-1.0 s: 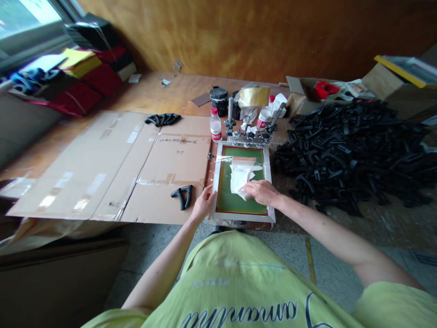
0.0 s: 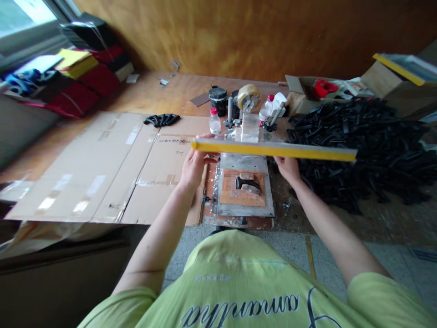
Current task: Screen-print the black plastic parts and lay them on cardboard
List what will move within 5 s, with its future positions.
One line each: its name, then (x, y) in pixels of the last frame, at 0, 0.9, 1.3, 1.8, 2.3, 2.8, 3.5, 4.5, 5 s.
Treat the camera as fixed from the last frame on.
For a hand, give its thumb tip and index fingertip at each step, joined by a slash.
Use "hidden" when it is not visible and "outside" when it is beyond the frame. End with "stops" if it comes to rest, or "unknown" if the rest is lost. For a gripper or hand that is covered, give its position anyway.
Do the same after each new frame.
yellow-edged screen printing frame: (259, 149) (258, 124) (258, 124) (255, 165) (244, 182) (243, 182) (264, 125) stops
ink squeegee: (250, 127) (250, 127) (250, 127) (250, 127) (244, 170) (246, 187) hidden hidden hidden
black plastic handle part: (247, 183) (170, 205) (180, 197) stops
black plastic handle part: hidden (305, 180) (271, 177) hidden hidden hidden (248, 182) (197, 198) (170, 206)
left hand: (200, 137)/(214, 139) (176, 201)/(177, 207) (180, 178)/(183, 186) (202, 150)/(215, 156) (217, 190)/(214, 183) (217, 189)/(215, 183) (200, 124)/(214, 126) unknown
right hand: (272, 157)/(272, 159) (306, 178)/(303, 176) (277, 181)/(270, 175) (260, 182)/(255, 177) (247, 176)/(243, 176) (249, 188)/(242, 187) (259, 174)/(264, 175) (293, 189)/(291, 191) (296, 192)/(291, 189)

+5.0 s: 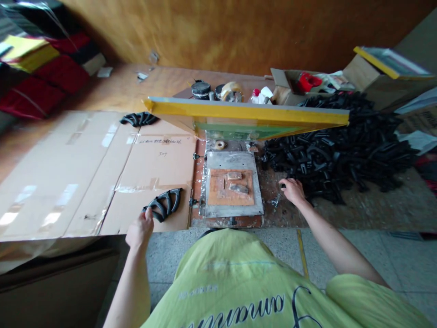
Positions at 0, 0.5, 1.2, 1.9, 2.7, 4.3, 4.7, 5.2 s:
yellow-edged screen printing frame: (239, 121) (239, 121) (236, 179) (231, 181) (234, 183) (250, 126) stops
ink squeegee: hidden hidden (233, 144) (233, 191) (236, 120) stops
black plastic handle part: (177, 200) (177, 200) (177, 200) (177, 200) (177, 200) (177, 200) (177, 197) (172, 188)
black plastic handle part: (169, 201) (169, 201) (169, 201) (169, 201) (169, 201) (169, 201) (169, 201) (161, 190)
black plastic handle part: (161, 206) (161, 206) (161, 206) (161, 206) (161, 206) (161, 206) (154, 208) (143, 192)
black plastic handle part: (153, 212) (148, 213) (148, 213) (148, 213) (148, 213) (148, 213) (147, 214) (136, 196)
black plastic handle part: (283, 186) (255, 172) hidden hidden hidden (142, 221) (142, 221) (133, 203)
black plastic handle part: hidden hidden hidden hidden hidden (256, 177) (231, 183) (229, 182)
left hand: (154, 209)/(155, 217) (175, 172)/(180, 178) (187, 171)/(196, 173) (205, 192)/(203, 187) (192, 178)/(198, 177) (152, 215)/(152, 225) (181, 206)/(168, 205) (169, 198)/(161, 195)
right hand: (284, 188)/(279, 185) (250, 173)/(250, 171) unknown

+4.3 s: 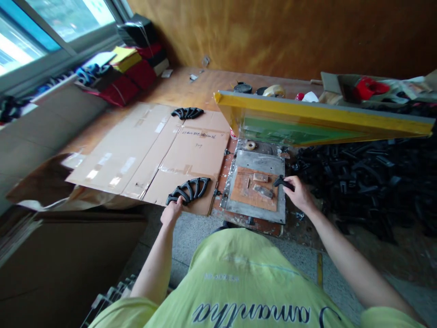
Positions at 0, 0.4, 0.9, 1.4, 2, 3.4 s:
yellow-edged screen printing frame: (290, 123) (290, 123) (290, 123) (290, 123) (290, 123) (257, 182)
ink squeegee: (276, 122) (276, 122) (276, 122) (276, 122) (276, 122) (257, 185)
black plastic handle part: (204, 187) (205, 186) (202, 177) (193, 128) stops
black plastic handle part: (197, 188) (198, 186) (193, 176) (186, 125) stops
black plastic handle part: (190, 190) (190, 189) (183, 175) (179, 123) (182, 125) (182, 125)
black plastic handle part: (184, 193) (182, 192) (175, 176) (173, 122) (177, 124) (177, 124)
black plastic handle part: (173, 199) (174, 198) (170, 182) (169, 126) stops
black plastic handle part: (284, 184) (257, 184) (252, 181) (250, 180) (250, 178) hidden
left hand: (182, 196)/(181, 204) (206, 194)/(195, 191) (198, 185)/(191, 180) (189, 134)/(185, 130) (197, 132)/(197, 130) (230, 185)/(228, 179)
right hand: (285, 187)/(283, 181) (261, 185)/(254, 183) (259, 186)/(254, 181) (254, 186)/(256, 181) (252, 184)/(251, 177) (260, 187)/(257, 188)

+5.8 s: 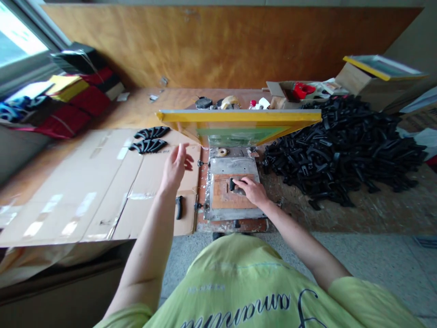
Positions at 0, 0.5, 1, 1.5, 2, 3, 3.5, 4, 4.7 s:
yellow-edged screen printing frame: (236, 126) (234, 187) (233, 185) (233, 185) (237, 168) (235, 126) (235, 126) (236, 183) (233, 186)
ink squeegee: hidden (232, 162) (233, 185) (232, 194) (226, 143) (226, 143) (226, 143) (226, 143) (233, 188)
black plastic handle part: (236, 185) hidden hidden hidden (233, 190) (191, 201) (162, 209) stops
left hand: (181, 147)/(189, 151) (200, 191)/(203, 188) (208, 200)/(205, 193) (207, 199)/(206, 193) (181, 160)/(195, 162) unknown
right hand: (244, 187)/(236, 181) (263, 167)/(260, 161) (237, 187)/(233, 189) (237, 194)/(231, 194) (261, 147)/(262, 147) (288, 160)/(286, 164) (241, 185)/(234, 184) (261, 166)/(257, 168) (239, 190)/(235, 193)

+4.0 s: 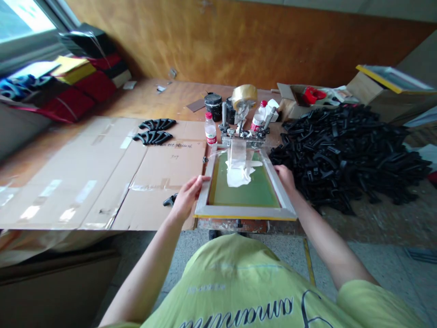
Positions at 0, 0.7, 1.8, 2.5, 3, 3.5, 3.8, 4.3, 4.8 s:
yellow-edged screen printing frame: (242, 182) (238, 185) (251, 123) (251, 123) (251, 123) (242, 184) (238, 185) stops
ink squeegee: (238, 153) (243, 187) hidden hidden hidden (241, 154) (238, 165) (243, 185) (235, 165)
black plastic handle part: hidden hidden (241, 185) (207, 194) (167, 206) stops
black plastic handle part: hidden hidden hidden (286, 174) (239, 186) hidden hidden hidden hidden
left hand: (203, 177)/(209, 176) (213, 194)/(211, 187) (207, 146)/(215, 150) unknown
right hand: (268, 168)/(263, 168) (245, 190)/(240, 192) (245, 185)/(247, 185) (286, 178)/(286, 174) (244, 185)/(238, 184) unknown

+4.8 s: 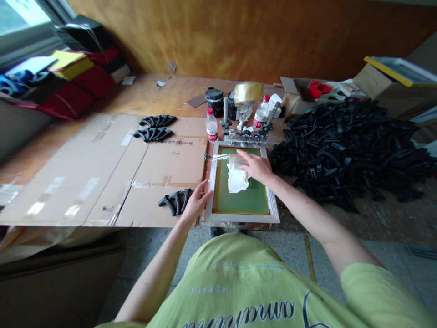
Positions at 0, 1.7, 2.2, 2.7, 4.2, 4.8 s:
yellow-edged screen printing frame: (240, 183) (257, 120) (257, 120) (257, 120) (244, 184) (239, 183)
ink squeegee: (238, 163) hidden hidden hidden (243, 153) (240, 185)
black plastic handle part: hidden (309, 189) (300, 183) (298, 183) hidden hidden
left hand: (212, 190)/(210, 182) (168, 205)/(166, 214) (185, 185)/(184, 190) (192, 186)/(191, 194) (206, 180)/(210, 179) (213, 191)/(212, 186)
right hand: (241, 167)/(237, 155) (314, 187)/(311, 188) (307, 187)/(302, 182) (307, 190)/(301, 179) (270, 176)/(263, 170) (242, 185)/(240, 188)

